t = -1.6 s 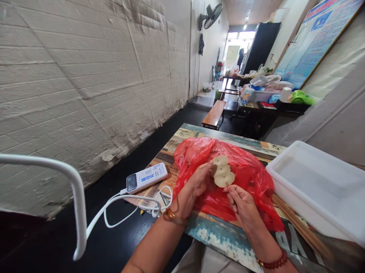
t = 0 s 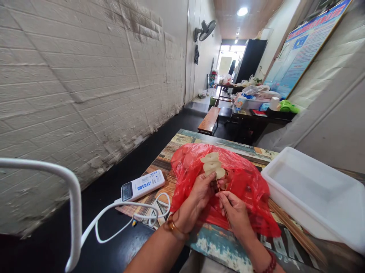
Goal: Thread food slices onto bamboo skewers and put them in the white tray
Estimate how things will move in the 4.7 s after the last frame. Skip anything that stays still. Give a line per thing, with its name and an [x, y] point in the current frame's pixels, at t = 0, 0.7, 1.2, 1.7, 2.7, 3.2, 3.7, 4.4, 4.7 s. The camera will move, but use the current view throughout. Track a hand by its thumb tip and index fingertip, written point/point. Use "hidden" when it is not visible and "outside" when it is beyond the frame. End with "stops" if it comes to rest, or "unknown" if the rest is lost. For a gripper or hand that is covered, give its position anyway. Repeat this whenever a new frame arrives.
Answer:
bamboo skewer with pale food slices: [216, 170] [219, 170] [216, 174] [213, 177] [221, 173] [215, 177] [212, 178] [217, 176] [221, 174]
left hand: [217, 172]/[222, 172] [222, 176]/[225, 180] [211, 167]/[214, 167] [212, 167]/[216, 170] [221, 177]/[219, 169] unknown
right hand: [220, 194]/[217, 197] [221, 193]/[218, 198] [220, 196]/[217, 200] [218, 197]/[217, 205] [225, 193]/[222, 197] [221, 197]/[218, 203] [218, 197]/[215, 204] [223, 195]/[219, 200] [226, 193]/[221, 198]

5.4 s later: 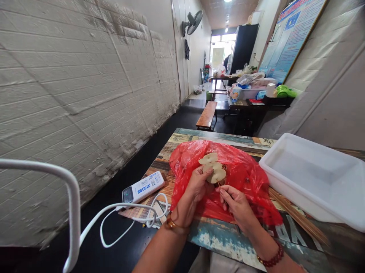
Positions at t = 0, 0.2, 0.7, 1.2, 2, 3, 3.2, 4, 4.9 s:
bamboo skewer with pale food slices: [216, 171] [218, 172] [245, 164] [234, 165] [234, 165] [229, 166] [226, 167] [218, 173] [215, 173]
left hand: [214, 169]/[218, 168] [217, 171]/[220, 169] [211, 166]/[212, 165] [223, 181]/[229, 178] [212, 167]/[208, 168] [216, 173]/[214, 166] [214, 171]/[213, 166] [210, 166]/[218, 163] [215, 173]/[218, 167]
right hand: [220, 189]/[217, 192] [220, 189]/[216, 190] [245, 180]/[241, 178] [238, 182]/[235, 183] [236, 183]/[232, 182] [234, 184]/[229, 185] [232, 184]/[228, 186] [222, 189]/[219, 190] [220, 191]/[216, 192]

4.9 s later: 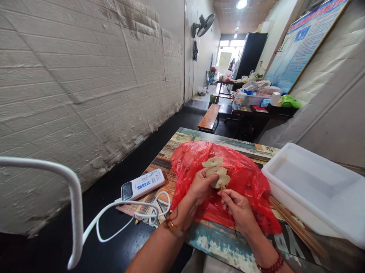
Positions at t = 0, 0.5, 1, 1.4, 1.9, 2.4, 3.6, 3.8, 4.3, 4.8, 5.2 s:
left hand: [219, 175]/[222, 170] [211, 166]/[215, 164] [226, 179]/[224, 169] [229, 182]/[227, 170] [220, 172]/[220, 166] [220, 173]/[222, 172] [214, 167]/[217, 165] [220, 173]/[221, 165] [225, 178]/[222, 166] [228, 183]/[226, 170] [230, 184]/[227, 173]
right hand: [221, 193]/[217, 194] [220, 195]/[216, 197] [225, 191]/[220, 191] [226, 191]/[221, 191] [225, 192]/[220, 193] [222, 193]/[218, 197] [222, 194]/[218, 196] [224, 193]/[220, 194] [225, 193]/[220, 194] [225, 192]/[221, 195] [227, 192]/[225, 200]

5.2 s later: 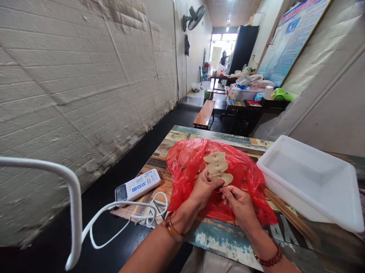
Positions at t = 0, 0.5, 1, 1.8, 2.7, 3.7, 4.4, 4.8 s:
bamboo skewer with pale food slices: [218, 171] [214, 175] [215, 175] [214, 177] [243, 166] [235, 169] [234, 188] [225, 193]
small pale food slice: hidden hidden hidden hidden hidden [219, 178] [214, 168] [212, 169]
left hand: [225, 181]/[223, 169] [211, 168]/[212, 163] [214, 171]/[215, 165] [208, 165]/[210, 163] [213, 171]/[215, 170] [221, 181]/[218, 182] [212, 168]/[214, 166] [210, 168]/[212, 164]
right hand: [223, 188]/[221, 196] [218, 192]/[216, 198] [218, 192]/[217, 198] [217, 193]/[215, 197] [245, 182]/[241, 181] [238, 184]/[234, 185] [241, 206]/[238, 211] [235, 210]/[232, 214]

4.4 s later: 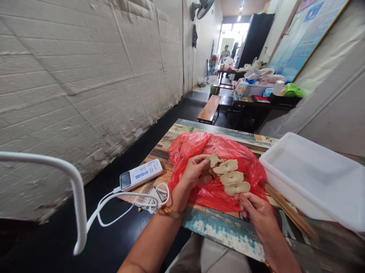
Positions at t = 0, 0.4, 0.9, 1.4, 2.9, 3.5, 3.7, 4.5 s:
bamboo skewer with pale food slices: [233, 180] [224, 184] stops
left hand: [212, 160]/[214, 158] [210, 159]/[212, 157] [207, 160]/[207, 152] [207, 160]/[208, 151] [209, 161]/[209, 153] [208, 163]/[208, 152] [209, 163]/[209, 153] [209, 165]/[210, 150]
right hand: [239, 198]/[236, 203] [233, 201]/[230, 205] [233, 201]/[229, 204] [232, 200]/[228, 203] [233, 201]/[229, 202] [232, 202]/[229, 204] [232, 202]/[229, 204] [231, 200]/[228, 202]

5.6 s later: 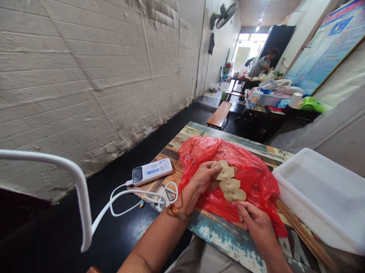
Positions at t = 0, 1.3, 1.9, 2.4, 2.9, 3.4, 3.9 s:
bamboo skewer with pale food slices: [230, 187] [226, 184] [228, 183] [232, 169] [228, 166] [230, 167] [227, 171]
small pale food slice: [222, 165] [219, 164] [222, 163] [229, 150] [225, 148] [229, 147] [223, 149]
left hand: [224, 167]/[223, 170] [218, 162]/[220, 165] [219, 161]/[222, 160] [233, 174]/[235, 173] [233, 173]/[232, 165] [237, 178]/[236, 171] [226, 165]/[226, 159]
right hand: [237, 206]/[232, 206] [236, 207]/[231, 207] [238, 205]/[233, 205] [237, 190]/[231, 191] [232, 192]/[225, 192] [234, 192]/[228, 193] [231, 194]/[226, 196]

